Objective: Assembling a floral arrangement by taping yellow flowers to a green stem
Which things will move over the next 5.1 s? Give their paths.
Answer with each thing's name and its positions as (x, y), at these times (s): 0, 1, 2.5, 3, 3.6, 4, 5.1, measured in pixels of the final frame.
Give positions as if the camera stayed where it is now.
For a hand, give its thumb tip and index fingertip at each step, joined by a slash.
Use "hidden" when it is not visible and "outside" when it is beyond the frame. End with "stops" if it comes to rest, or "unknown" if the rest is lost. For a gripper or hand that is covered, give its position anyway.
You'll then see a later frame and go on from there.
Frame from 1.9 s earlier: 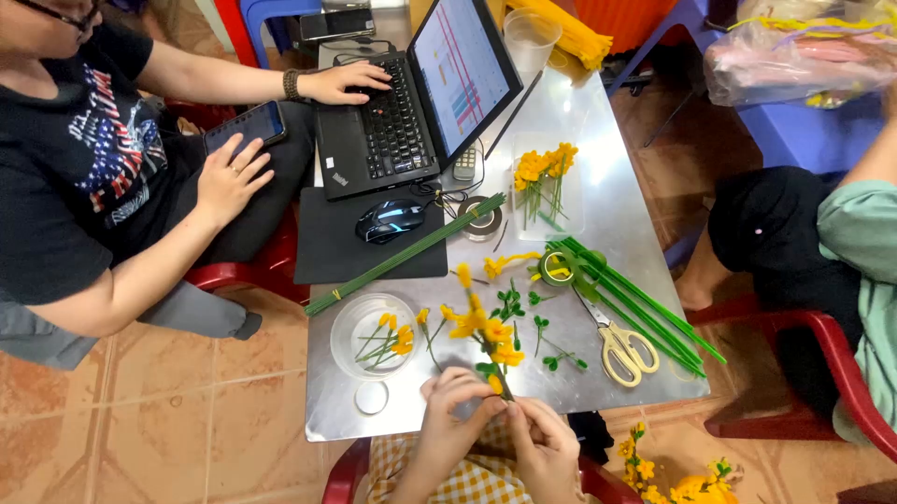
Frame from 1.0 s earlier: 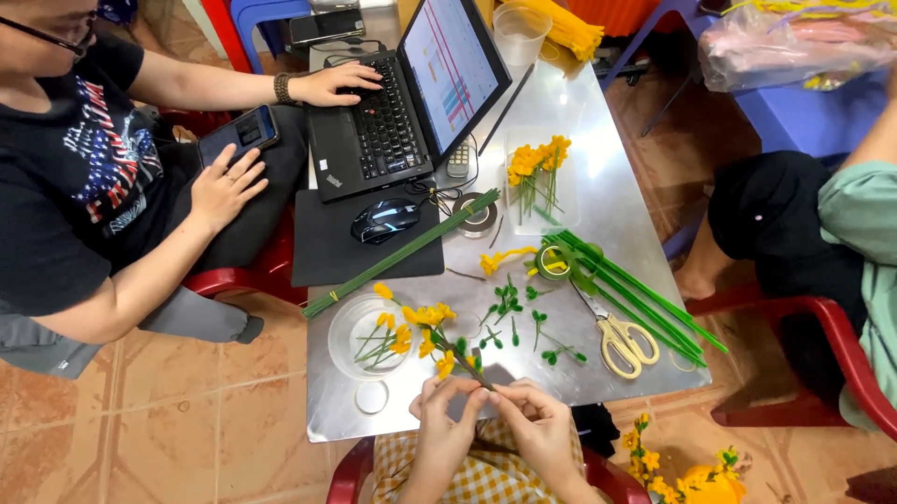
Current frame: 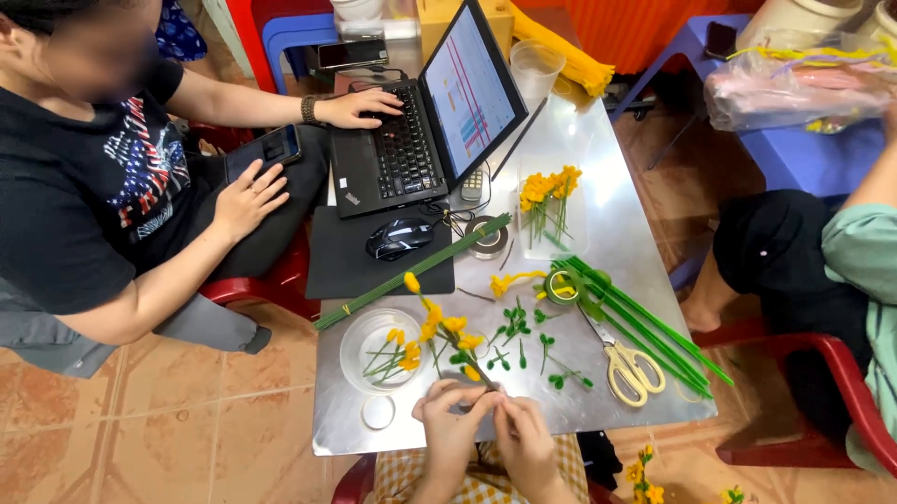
yellow flower branch: (448, 333) (480, 327) (545, 328) (553, 326) (538, 326) (518, 333) (496, 345)
small green leaf sprig: (498, 360) (498, 360) (498, 362) (489, 353) (513, 397) (528, 398) hidden
left hand: (499, 396)/(489, 397) (516, 387)/(516, 388) (503, 373)/(500, 355) (485, 362)/(490, 351) (519, 406)/(515, 400) (535, 407)/(526, 407) (519, 400)/(513, 409)
right hand: (495, 409)/(498, 398) (520, 395)/(518, 386) (567, 407)/(564, 395) (574, 408)/(572, 394) (558, 405)/(552, 393) (545, 420)/(540, 410) (522, 427)/(530, 405)

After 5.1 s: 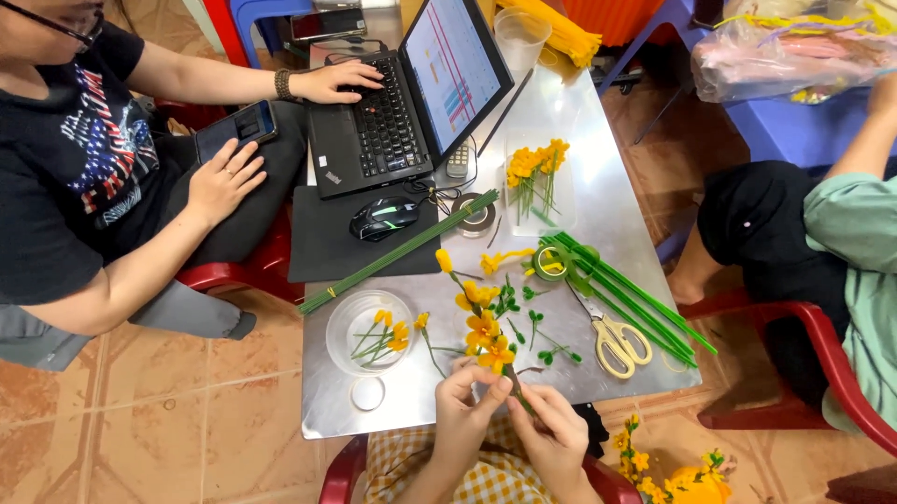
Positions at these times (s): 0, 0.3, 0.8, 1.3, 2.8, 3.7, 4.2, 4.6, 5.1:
yellow flower branch: (484, 325) (475, 325) (497, 323) (464, 325) (453, 327) (444, 318) (425, 327) (446, 321) (468, 311)
small green leaf sprig: hidden hidden (510, 375) (490, 373) hidden hidden hidden hidden hidden
left hand: (508, 379)/(501, 388) (502, 380)/(506, 357) (507, 398)/(506, 385) (504, 390)/(496, 392) (489, 391)/(487, 391) (483, 380)/(485, 380) (484, 371)/(481, 371) (489, 379)/(497, 385) (493, 376)/(496, 377)
right hand: (511, 404)/(519, 383) (510, 400)/(514, 389) (521, 396)/(517, 386) (506, 400)/(513, 378) (494, 397)/(485, 396) (489, 389)/(482, 392) (490, 386)/(489, 371) (495, 385)/(489, 374) (497, 386)/(497, 382)

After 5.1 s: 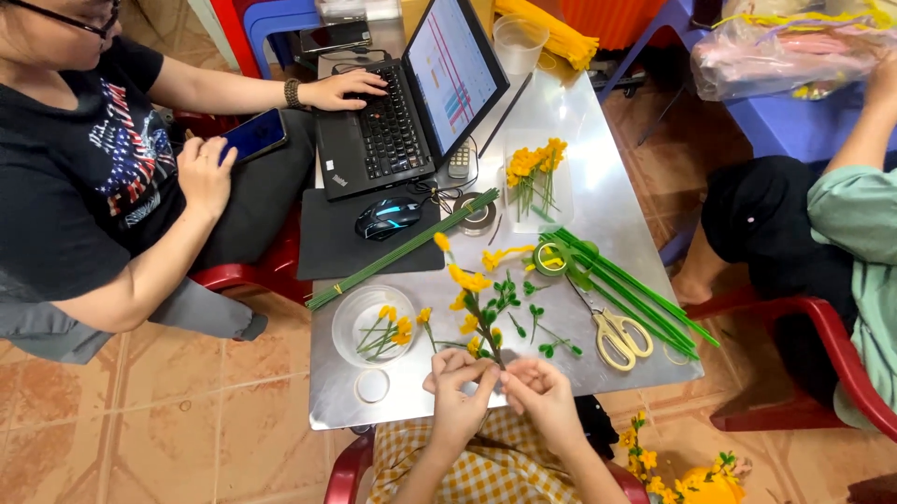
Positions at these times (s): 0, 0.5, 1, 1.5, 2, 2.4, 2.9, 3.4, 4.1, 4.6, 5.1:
yellow flower branch: (472, 305) (528, 280) (656, 319) (635, 317) (633, 317) (570, 304) (568, 307) (551, 321) (535, 316) stops
brown floral tape roll: (475, 211) (475, 211) (475, 211) (488, 219) (479, 289) (443, 393) (439, 396) (440, 393) (452, 396) (457, 403) (454, 377)
bundle of dark green stem wires: (404, 248) (404, 248) (403, 257) (383, 259) (407, 252) stops
left hand: (497, 368)/(500, 370) (526, 359)/(523, 364) (485, 221)/(484, 217) (489, 202)/(496, 202) (471, 261)/(486, 262) (437, 367)/(447, 354) (444, 374)/(447, 361) (438, 368)/(439, 360) (474, 382)/(471, 356) (469, 376)/(463, 381) (445, 368)/(454, 349)
right hand: (501, 378)/(502, 374) (548, 357)/(543, 349) (642, 402)/(648, 387) (630, 400)/(633, 385) (613, 394)/(605, 376) (575, 389)/(571, 372) (579, 394)/(579, 378) (569, 399)/(568, 386) stops

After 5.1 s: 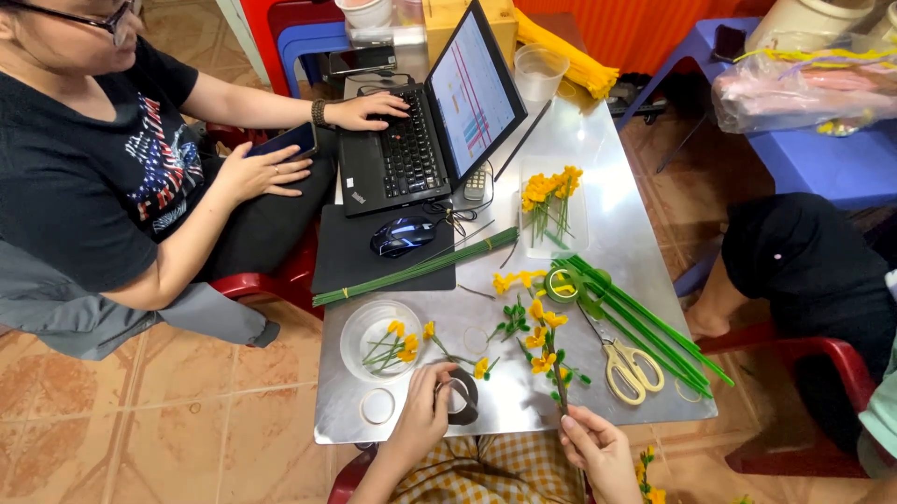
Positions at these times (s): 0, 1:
yellow flower branch: (545, 342) (428, 326)
left hand: (445, 387)/(456, 368) (446, 499)/(418, 468)
right hand: (565, 421)/(564, 408) (455, 382)/(451, 390)

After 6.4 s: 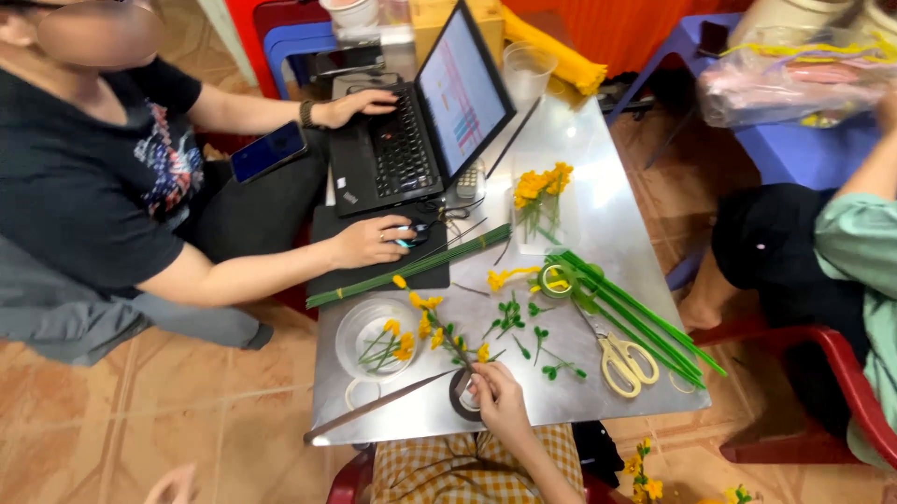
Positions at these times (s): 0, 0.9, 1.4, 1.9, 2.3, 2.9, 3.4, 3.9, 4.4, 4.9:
yellow flower branch: (439, 328) (454, 308) (465, 324) (495, 316) (491, 321) (476, 334) (477, 329) (482, 325) (477, 324) (483, 334)
left hand: (211, 433)/(201, 433) (316, 382)/(310, 365) (288, 396)/(263, 382) (324, 428)/(352, 442) (300, 418)/(302, 418) (480, 425)/(460, 365) (516, 405)/(513, 402) (516, 397)/(517, 400) stops
right hand: (474, 374)/(468, 364) (487, 368)/(479, 362) (511, 396)/(504, 382) (534, 400)/(529, 388) (534, 408)/(528, 394) (524, 417)/(516, 402) (519, 408)/(522, 385) (522, 408)/(519, 393) stops

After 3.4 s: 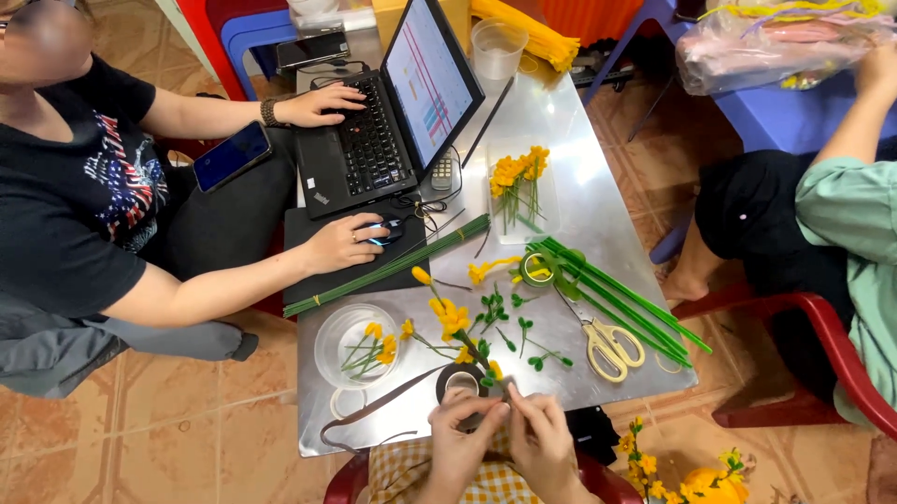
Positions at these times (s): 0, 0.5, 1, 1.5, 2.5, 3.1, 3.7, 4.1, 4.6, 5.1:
yellow flower branch: (462, 332) (468, 326) (462, 326) (470, 334) (519, 317) (523, 308) (514, 308) (506, 317) (486, 323) (453, 334)
single yellow flower on wire stem: (411, 332) (411, 332) (411, 332) (411, 332) (409, 328) (455, 337) (445, 345) (485, 376) (495, 386) (476, 380)
left hand: (506, 406)/(503, 403) (506, 398)/(508, 400) (503, 391)/(506, 391) (506, 396)/(508, 397) (440, 366)/(453, 343) (446, 349)/(450, 345) (461, 373)/(461, 367) (506, 391)/(500, 405) (512, 394)/(505, 383) (507, 390)/(501, 399)
right hand: (509, 409)/(511, 387) (513, 408)/(510, 392) (509, 406)/(507, 388) (514, 403)/(508, 390) (543, 400)/(538, 390) (540, 392)/(536, 383) (533, 393)/(530, 382) (528, 404)/(523, 395) (513, 414)/(510, 401) (508, 403)/(510, 388)

